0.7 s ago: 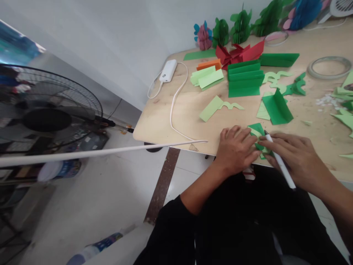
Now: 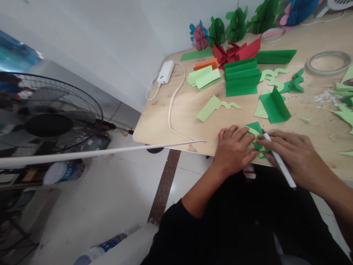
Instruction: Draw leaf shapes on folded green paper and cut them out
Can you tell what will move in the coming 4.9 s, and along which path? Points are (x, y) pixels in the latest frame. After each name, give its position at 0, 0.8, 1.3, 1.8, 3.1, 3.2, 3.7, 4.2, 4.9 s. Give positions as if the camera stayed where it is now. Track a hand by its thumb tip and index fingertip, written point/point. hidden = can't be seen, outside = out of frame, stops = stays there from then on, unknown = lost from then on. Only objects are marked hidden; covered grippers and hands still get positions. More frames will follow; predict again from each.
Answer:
white pen: (280, 160) (278, 159) (278, 158) (277, 158) (277, 160) (277, 160) (278, 160) (282, 161) (289, 122)
flat folded dark green paper: (258, 132) (257, 132) (257, 132) (256, 131) (259, 137) (259, 137) (259, 137) (259, 137) (262, 143)
right hand: (267, 154)/(256, 142) (265, 153)/(255, 141) (266, 151)/(255, 140) (264, 152)/(256, 142) (265, 153)/(259, 142) (264, 153)/(259, 143) (265, 154)/(259, 143) (269, 153)/(260, 141) (256, 122)/(257, 124)

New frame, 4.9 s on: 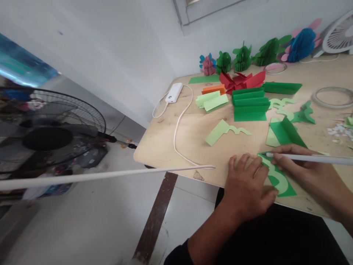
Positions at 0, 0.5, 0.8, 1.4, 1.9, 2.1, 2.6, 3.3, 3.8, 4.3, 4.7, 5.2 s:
white pen: (310, 158) (300, 153) (299, 153) (298, 153) (298, 154) (299, 156) (303, 161) (314, 170) (323, 178) (330, 181) (331, 184) (331, 190)
right hand: (273, 154)/(271, 155) (268, 151)/(267, 153) (266, 152)/(267, 152) (267, 152)/(267, 153) (265, 153)/(266, 154) (265, 153)/(266, 155) (270, 157)/(270, 158) (277, 163)/(277, 162) (283, 168)/(282, 166) (284, 169)/(283, 167) (286, 173)/(284, 169) (287, 176)/(286, 174)

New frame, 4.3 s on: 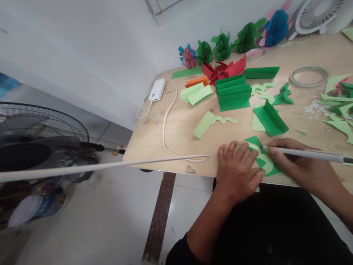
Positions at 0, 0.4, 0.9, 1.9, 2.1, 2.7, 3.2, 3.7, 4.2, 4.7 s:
white pen: (308, 154) (309, 157) (309, 162) (313, 154) (313, 165) (307, 185) (307, 185) (308, 184) (308, 155) (306, 152)
right hand: (268, 150)/(268, 149) (270, 153)/(269, 150) (271, 156)/(271, 155) (275, 152)/(273, 151) (277, 158)/(271, 152) (274, 168)/(264, 158) (274, 167)/(264, 158) (274, 167)/(265, 158) (274, 152)/(274, 153) (271, 151)/(274, 153)

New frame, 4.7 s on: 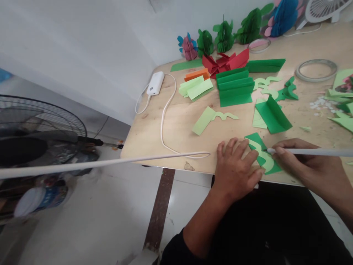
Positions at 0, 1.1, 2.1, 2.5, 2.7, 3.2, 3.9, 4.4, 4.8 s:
white pen: (310, 152) (310, 151) (310, 152) (311, 148) (311, 145) (313, 153) (321, 165) (324, 175) (327, 174)
right hand: (273, 150)/(275, 151) (275, 148)/(274, 148) (274, 150)/(274, 153) (272, 148)/(274, 152) (272, 146)/(273, 151) (276, 152)/(277, 155) (283, 160)/(282, 158) (287, 165)/(285, 162) (297, 166)/(293, 163)

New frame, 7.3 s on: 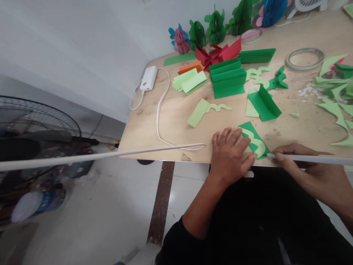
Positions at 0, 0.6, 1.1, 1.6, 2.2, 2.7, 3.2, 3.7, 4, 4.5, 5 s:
white pen: (310, 158) (314, 159) (309, 165) (308, 164) (309, 162) (312, 159) (318, 157) (317, 176) (302, 181) (301, 180) (318, 149)
right hand: (274, 154)/(275, 158) (277, 155)/(276, 158) (271, 160)/(270, 161) (272, 159)/(271, 160) (274, 157)/(274, 159) (277, 153)/(276, 156) (279, 151)/(278, 154) (277, 158)/(268, 147) (272, 160)/(264, 150) (272, 161)/(265, 149) (281, 145)/(274, 144)

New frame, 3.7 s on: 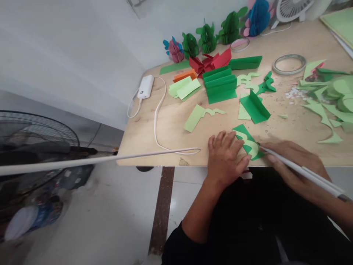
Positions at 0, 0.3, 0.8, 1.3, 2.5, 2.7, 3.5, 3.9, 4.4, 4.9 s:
white pen: (304, 173) (293, 178) (291, 178) (305, 147) (300, 149) (301, 150) (303, 149) (303, 149) (303, 150) (303, 152)
right hand: (269, 158)/(260, 148) (264, 160)/(256, 150) (265, 160)/(257, 150) (271, 145)/(266, 144) (269, 147)/(266, 149) (270, 148)/(267, 149) (273, 146)/(269, 148) (270, 146)/(266, 148) (270, 146)/(267, 149) (272, 148)/(268, 152)

